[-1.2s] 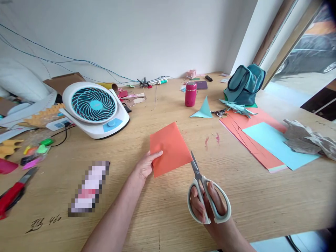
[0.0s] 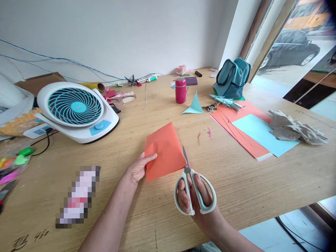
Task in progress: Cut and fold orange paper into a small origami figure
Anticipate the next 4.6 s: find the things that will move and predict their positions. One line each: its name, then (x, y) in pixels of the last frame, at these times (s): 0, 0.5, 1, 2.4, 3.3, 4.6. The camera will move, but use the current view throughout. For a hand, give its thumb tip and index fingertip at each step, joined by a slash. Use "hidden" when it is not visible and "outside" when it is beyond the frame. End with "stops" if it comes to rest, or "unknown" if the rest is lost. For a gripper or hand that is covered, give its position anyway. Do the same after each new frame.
white-handled scissors: (189, 175) (190, 174) (189, 170) (191, 167) (205, 163) (208, 171)
orange paper sheet: (164, 152) (165, 152) (164, 153) (164, 153) (152, 135) (160, 169)
left hand: (159, 155)/(159, 149) (160, 156)/(161, 150) (161, 156)/(161, 151) (161, 157)/(161, 150) (154, 149)/(150, 144) (152, 158)/(154, 156)
right hand: (196, 173)/(182, 188) (198, 170)/(185, 183) (197, 168)/(183, 181) (197, 164)/(185, 178) (210, 167)/(194, 170) (199, 177)/(195, 175)

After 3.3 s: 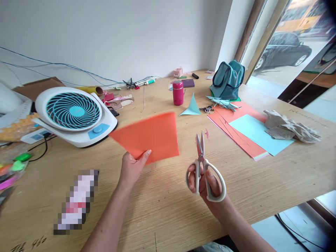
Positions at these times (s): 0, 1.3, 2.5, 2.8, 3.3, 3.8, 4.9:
white-handled scissors: (202, 164) (205, 172) (194, 205) (193, 202) (192, 201) (193, 201) (192, 210)
orange paper sheet: (150, 138) (158, 171) (153, 165) (151, 162) (150, 162) (148, 163) (147, 161)
left hand: (152, 151)/(149, 146) (151, 160)/(153, 159) (141, 158)/(145, 157) (140, 157)/(142, 154) (139, 158)/(140, 153) (139, 158)/(138, 152) (136, 157)/(137, 152)
right hand: (206, 168)/(191, 171) (196, 178)/(194, 176) (204, 197)/(188, 231) (204, 199)/(185, 227) (199, 198)/(184, 225) (202, 200)/(187, 225) (203, 206)/(188, 242)

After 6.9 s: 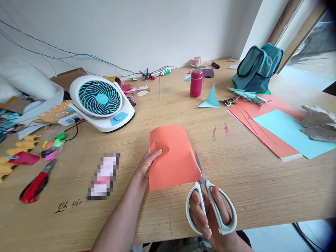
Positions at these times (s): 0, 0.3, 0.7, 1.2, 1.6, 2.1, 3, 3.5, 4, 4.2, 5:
white-handled scissors: (204, 186) (203, 181) (205, 179) (204, 173) (202, 172) (206, 169) (206, 164) (241, 139) (242, 118) (245, 121) (245, 121)
orange paper sheet: (173, 157) (171, 156) (172, 157) (171, 158) (173, 159) (173, 159) (170, 161) (170, 159) (167, 154) (169, 154) (172, 150)
right hand: (212, 184)/(195, 203) (210, 181)/(194, 199) (212, 178)/(193, 195) (208, 171)/(188, 185) (212, 172)/(194, 187) (214, 170)/(194, 185) (209, 166)/(203, 194) (242, 151)/(247, 153) (245, 122)/(249, 124) (224, 126)/(221, 128) (239, 123)/(239, 122)

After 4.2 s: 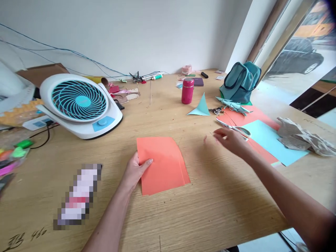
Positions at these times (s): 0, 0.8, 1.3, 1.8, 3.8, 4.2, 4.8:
orange paper sheet: (161, 165) (163, 161) (168, 156) (174, 164) (175, 165) (182, 169) (172, 188)
left hand: (155, 159)/(150, 151) (154, 158)/(152, 156) (160, 162)/(157, 155) (169, 187)/(182, 171) (184, 174)/(181, 169) (197, 177)/(196, 169) (184, 175)/(178, 175)
right hand: (214, 135)/(212, 137) (229, 132)/(228, 131) (184, 176)/(169, 175) (197, 175)/(185, 173) (202, 173)/(200, 175) unknown

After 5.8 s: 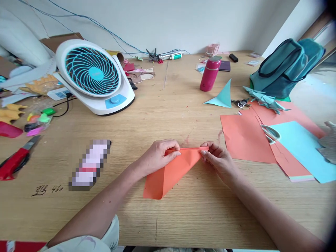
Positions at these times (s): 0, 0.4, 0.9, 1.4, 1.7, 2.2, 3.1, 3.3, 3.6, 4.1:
orange paper sheet: (173, 169) (171, 173) (167, 173) (179, 166) (184, 164) (186, 163) (190, 165) (191, 165) (191, 166) (189, 167)
left hand: (179, 152)/(177, 156) (177, 156)/(176, 160) (172, 155)/(169, 158) (175, 155)/(174, 162) (177, 159)/(175, 166) (178, 161)/(175, 167) (178, 165)/(177, 175) (178, 166)/(178, 176) (178, 167)/(177, 175) (179, 164)/(176, 172)
right hand: (202, 151)/(203, 149) (200, 158)/(198, 156) (198, 159)/(203, 164) (204, 154)/(201, 151) (207, 152)/(203, 152) (213, 147)/(205, 148) (215, 148)/(206, 150) stops

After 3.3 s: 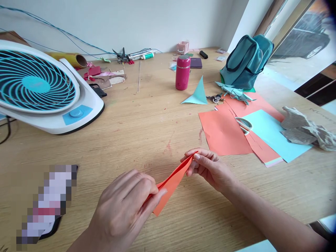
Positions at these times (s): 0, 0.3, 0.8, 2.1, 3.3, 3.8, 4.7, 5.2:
orange paper sheet: (171, 182) (171, 184) (169, 185) (163, 179) (154, 189) (155, 186) (144, 187) (142, 187)
left hand: (155, 188)/(155, 202) (155, 190)/(155, 202) (156, 186)/(153, 197) (150, 168)/(154, 161) (150, 165)/(151, 171) (153, 165)/(156, 164) (179, 202)/(174, 170) (176, 204)/(174, 170)
right hand: (194, 154)/(187, 157) (195, 153)/(186, 157) (196, 152)/(187, 157) (194, 151)/(188, 153) (190, 168)/(192, 173) (190, 168)/(190, 168) (188, 179)/(177, 177) (188, 178)/(173, 171)

